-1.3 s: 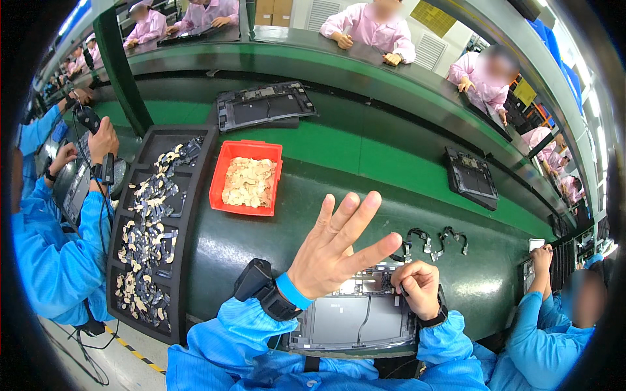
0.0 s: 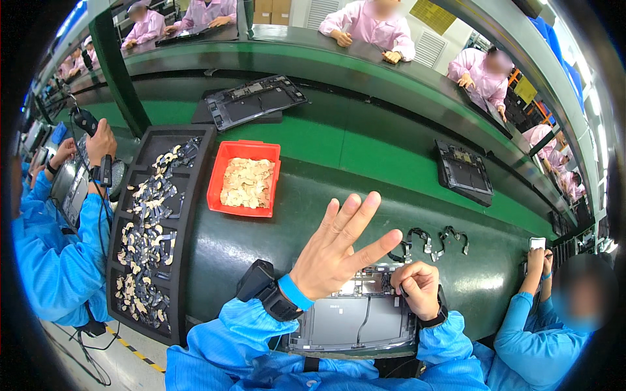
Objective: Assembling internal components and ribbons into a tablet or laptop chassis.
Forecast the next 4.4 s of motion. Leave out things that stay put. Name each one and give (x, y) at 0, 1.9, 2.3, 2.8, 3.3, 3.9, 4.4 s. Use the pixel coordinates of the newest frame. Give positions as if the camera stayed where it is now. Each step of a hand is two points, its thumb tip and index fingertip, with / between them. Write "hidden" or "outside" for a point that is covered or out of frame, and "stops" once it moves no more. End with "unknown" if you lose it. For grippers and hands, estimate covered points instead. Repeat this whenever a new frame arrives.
open gray tablet chassis: (354, 313) (352, 325) (349, 322) (349, 321) (349, 322) (356, 323) (347, 319)
left hand: (346, 246)/(401, 235) (370, 298)/(388, 290) (369, 295)/(385, 289) (368, 290)/(380, 287) (367, 292)/(382, 288) (362, 293)/(381, 294) (358, 288)/(378, 288)
right hand: (404, 281)/(401, 280) (406, 294)/(406, 292) (398, 291)/(398, 290) (395, 293)/(395, 293) (393, 294)/(393, 295) (395, 293)/(392, 293) (384, 287)/(383, 284)

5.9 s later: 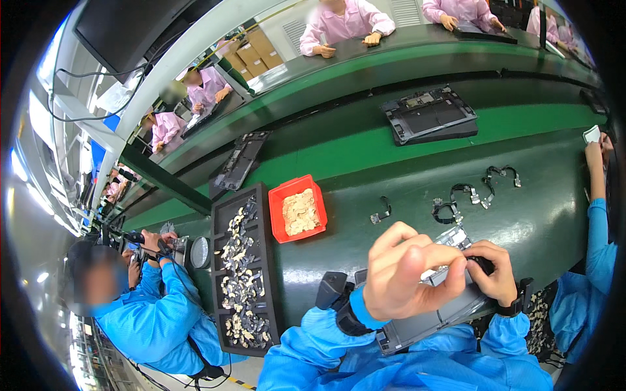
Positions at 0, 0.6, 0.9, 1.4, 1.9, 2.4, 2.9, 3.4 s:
black flex ribbon cable: (477, 262) (468, 254) (469, 252) (465, 259) (467, 258) hidden hidden hidden
left hand: (459, 255)/(411, 227) (473, 257)/(476, 232) (474, 258)/(476, 244) (474, 261)/(475, 250) (474, 263)/(476, 251) (476, 267)/(477, 256) (467, 270)/(469, 263) (468, 270)/(468, 263)
right hand: (469, 262)/(465, 255) (475, 247)/(473, 237) (495, 229)/(492, 215) (488, 145)/(487, 112) (487, 165)/(480, 113) (499, 159)/(500, 186) (486, 165)/(486, 186) (482, 168)/(484, 191)

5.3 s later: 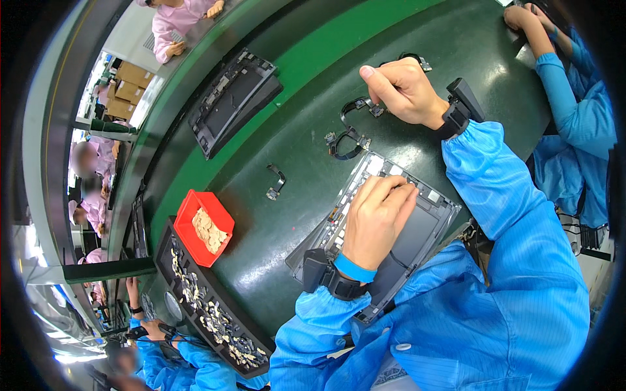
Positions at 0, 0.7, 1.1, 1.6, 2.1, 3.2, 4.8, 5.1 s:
open gray tablet chassis: hidden (382, 236) (377, 237) (367, 236) (393, 222) (323, 8) (267, 61) (267, 61)
open gray tablet chassis: (233, 102) (233, 102) (233, 102) (233, 102) (233, 102) (233, 102) (389, 205) (366, 235)
right hand: (361, 73)/(380, 99) (360, 75)/(377, 99) (356, 84)/(377, 102) (361, 89)/(381, 111) (445, 162)/(449, 163) outside (467, 162)/(451, 138) (431, 192)/(417, 161)

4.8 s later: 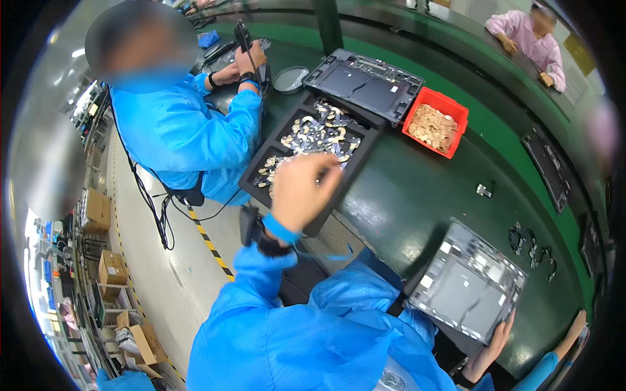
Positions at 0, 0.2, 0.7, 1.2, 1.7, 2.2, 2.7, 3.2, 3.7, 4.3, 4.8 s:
black flex ribbon cable: hidden hidden hidden hidden (479, 215) (517, 219) (512, 226) (507, 234) (507, 246) (511, 221) (495, 240)
left hand: (349, 175)/(342, 165) (316, 157)/(307, 146) (318, 126)/(314, 121) (323, 122)/(328, 106) (448, 225)/(459, 223) (510, 228)/(520, 212) (495, 225)/(500, 219) (502, 234)/(510, 222) (504, 240)/(511, 232) (497, 213)/(509, 209) (493, 232)/(499, 229)
right hand: (506, 329)/(512, 313) (491, 312)/(503, 295) (491, 308)/(504, 294) (520, 309)/(522, 303) (501, 295)/(487, 280) (513, 234)/(515, 217) (498, 240)/(503, 224) (503, 246)/(506, 232) (508, 250)/(506, 244) (511, 232)/(511, 213) (494, 247)/(494, 235)

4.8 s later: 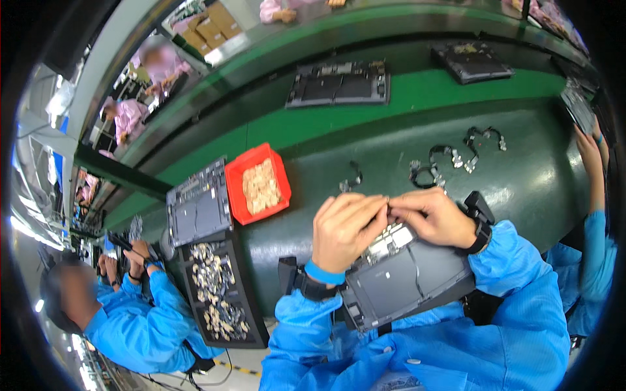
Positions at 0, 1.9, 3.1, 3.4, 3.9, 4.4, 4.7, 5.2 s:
open gray tablet chassis: (403, 274) (408, 261) (407, 260) (406, 260) (406, 261) (407, 261) (407, 258) (413, 258)
black flex ribbon cable: (390, 210) (436, 205) (437, 229) (436, 229) (435, 230) (434, 226) (437, 221) (443, 229)
left hand: (380, 209)/(381, 201) (398, 230)/(401, 221) (403, 229)/(419, 223) (401, 230)/(420, 221) (402, 231)/(422, 223) (403, 228)/(424, 221) (399, 226)/(421, 220) (440, 241)/(444, 229)
right hand: (398, 214)/(387, 206) (432, 192)/(419, 180) (437, 220)/(437, 221) (436, 220)/(436, 221) (435, 221)/(435, 221) (435, 216)/(436, 218) (447, 213)/(447, 206) (458, 215)/(453, 206)

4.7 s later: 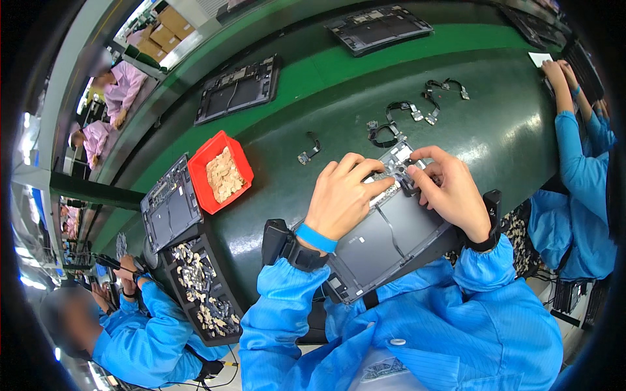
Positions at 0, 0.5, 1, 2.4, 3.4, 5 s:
open gray tablet chassis: (381, 223) (386, 221) (392, 218) (387, 219) (456, 29) (504, 21)
open gray tablet chassis: (379, 28) (379, 28) (379, 28) (379, 28) (379, 28) (334, 31)
left hand: (368, 191)/(390, 182) (413, 200)/(415, 187) (417, 200)/(421, 189) (455, 245)/(443, 197) unknown
right hand: (415, 170)/(415, 163) (428, 171)/(420, 162) (447, 160)/(445, 154) (448, 181)/(452, 186) (487, 14)/(487, 16) (400, 4)/(399, 13)

